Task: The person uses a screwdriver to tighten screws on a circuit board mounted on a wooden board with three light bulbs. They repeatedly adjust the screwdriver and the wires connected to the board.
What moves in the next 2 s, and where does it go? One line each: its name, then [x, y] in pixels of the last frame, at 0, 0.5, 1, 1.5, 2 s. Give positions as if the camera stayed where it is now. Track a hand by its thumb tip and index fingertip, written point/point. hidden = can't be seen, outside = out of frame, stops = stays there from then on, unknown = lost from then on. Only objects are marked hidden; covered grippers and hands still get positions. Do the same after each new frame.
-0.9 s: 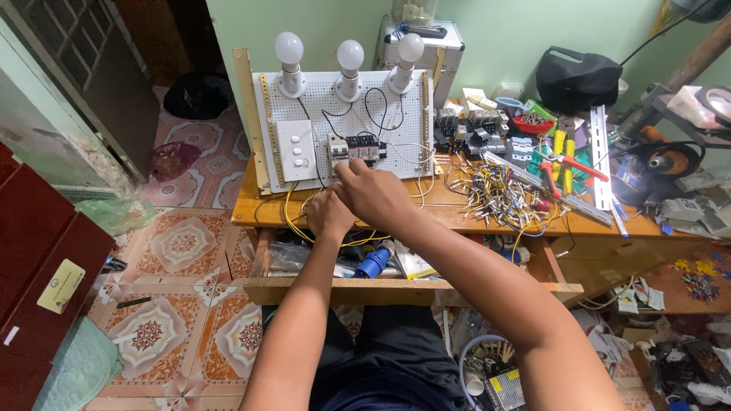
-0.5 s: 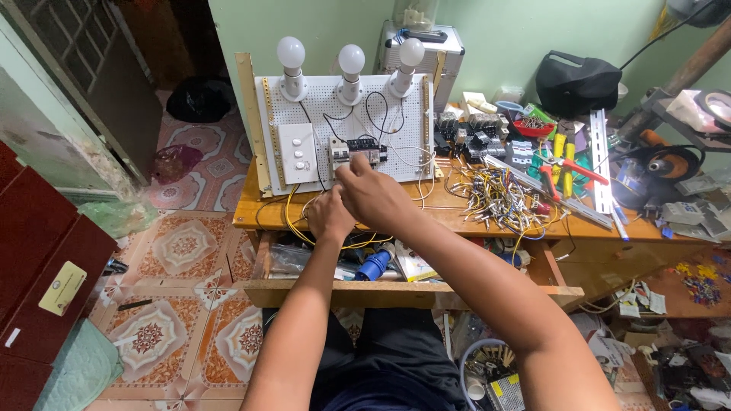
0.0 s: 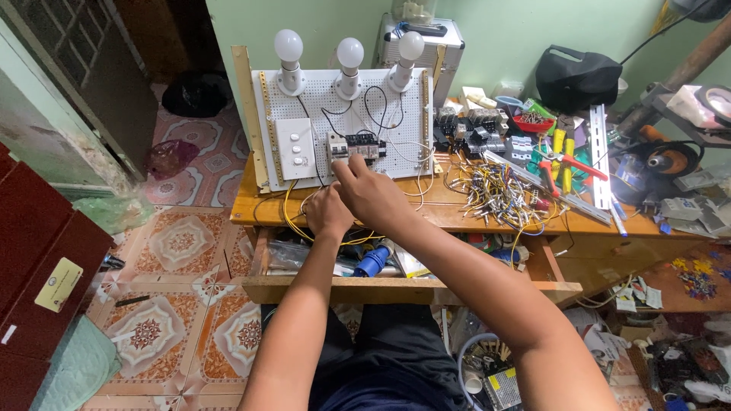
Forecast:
right hand: [339, 186]/[342, 176] [336, 192]/[342, 180] [341, 191]/[342, 191] [334, 188]/[338, 186] [421, 229]/[435, 217]

